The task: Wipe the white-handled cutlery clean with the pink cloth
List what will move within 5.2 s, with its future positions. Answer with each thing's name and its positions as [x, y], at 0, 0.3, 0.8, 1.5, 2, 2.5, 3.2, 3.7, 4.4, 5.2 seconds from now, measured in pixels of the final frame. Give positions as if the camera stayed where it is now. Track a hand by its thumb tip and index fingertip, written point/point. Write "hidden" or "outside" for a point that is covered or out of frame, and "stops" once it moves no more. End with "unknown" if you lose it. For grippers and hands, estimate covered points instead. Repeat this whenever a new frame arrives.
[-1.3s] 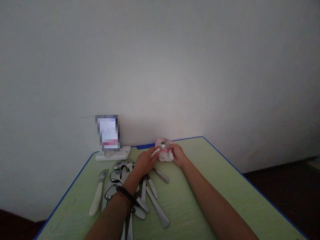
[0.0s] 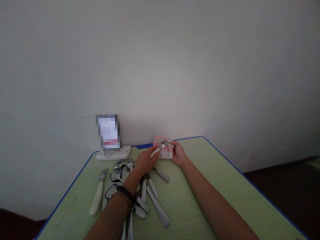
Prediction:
pink and white checked cloth: [163, 148] [163, 148] [163, 146] [168, 142] [164, 145] stops
right hand: [169, 143]/[163, 139] [168, 143]/[164, 140] [167, 142]/[167, 141] [178, 137]/[171, 136] [172, 136]/[162, 138] [172, 136]/[162, 137] [169, 138]/[162, 138] [168, 138]/[163, 139] [171, 136]/[161, 137] [168, 138]/[161, 139]

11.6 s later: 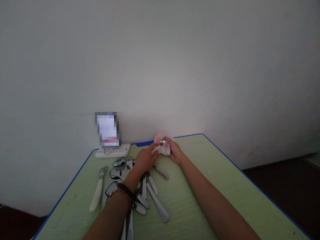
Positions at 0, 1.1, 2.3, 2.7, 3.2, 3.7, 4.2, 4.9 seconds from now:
right hand: [165, 137]/[161, 137] [166, 136]/[161, 136] [169, 135]/[160, 136] [168, 135]/[160, 136] [173, 133]/[161, 135] [178, 134]/[168, 133] [168, 135]/[162, 137] [163, 143]/[163, 140]

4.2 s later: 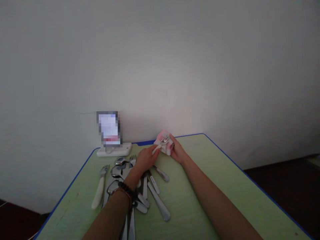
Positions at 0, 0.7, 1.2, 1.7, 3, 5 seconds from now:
left hand: [159, 149]/[160, 146] [160, 151]/[157, 150] [157, 155]/[154, 153] [157, 155]/[154, 157] [122, 122]/[121, 115] [149, 151]/[148, 153]
right hand: [169, 134]/[164, 137] [164, 142]/[164, 139] [160, 143]/[160, 141] [158, 142]/[157, 142] [159, 137]/[160, 139] [159, 143]/[162, 145]

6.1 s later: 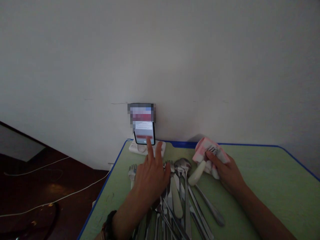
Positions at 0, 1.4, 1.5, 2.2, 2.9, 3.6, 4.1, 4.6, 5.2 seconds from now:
small white-handled fork: [202, 166] [229, 156] [231, 152] [262, 182] [224, 178] [204, 229] [211, 221] [214, 218] [211, 189]
pink and white checked cloth: [210, 155] [245, 147] [254, 143] [319, 167] [225, 161] [202, 200] [210, 195] [215, 190] [210, 169]
left hand: [167, 161]/[160, 143] [228, 172]/[218, 172] [232, 171]/[220, 173] [286, 217]/[249, 211] [226, 195]/[216, 188] [166, 197]/[161, 175] outside [189, 233]/[187, 216] [209, 214]/[195, 210]
right hand: [206, 152]/[207, 156] [277, 134]/[249, 132] [318, 127]/[263, 123] outside/[298, 137] [231, 152]/[221, 154] [208, 186]/[198, 185] [217, 182]/[209, 180] [223, 177]/[213, 177] [218, 157]/[211, 159]

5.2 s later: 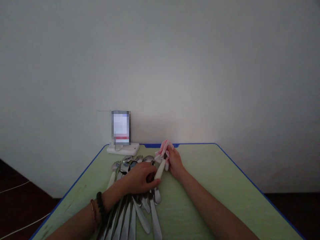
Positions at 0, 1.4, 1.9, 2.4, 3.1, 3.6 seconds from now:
small white-handled fork: [162, 164] [160, 163] [158, 157] [159, 156] [159, 157] [158, 165]
left hand: [159, 179]/[151, 179] [158, 176]/[154, 176] [157, 166]/[154, 173] [155, 163]/[149, 175] [157, 166]/[150, 176] [159, 173]/[152, 179]
right hand: [168, 143]/[165, 147] [168, 144]/[163, 149] [168, 145]/[162, 145] [171, 144]/[162, 146] [171, 145]/[168, 147] [163, 149]/[161, 151]

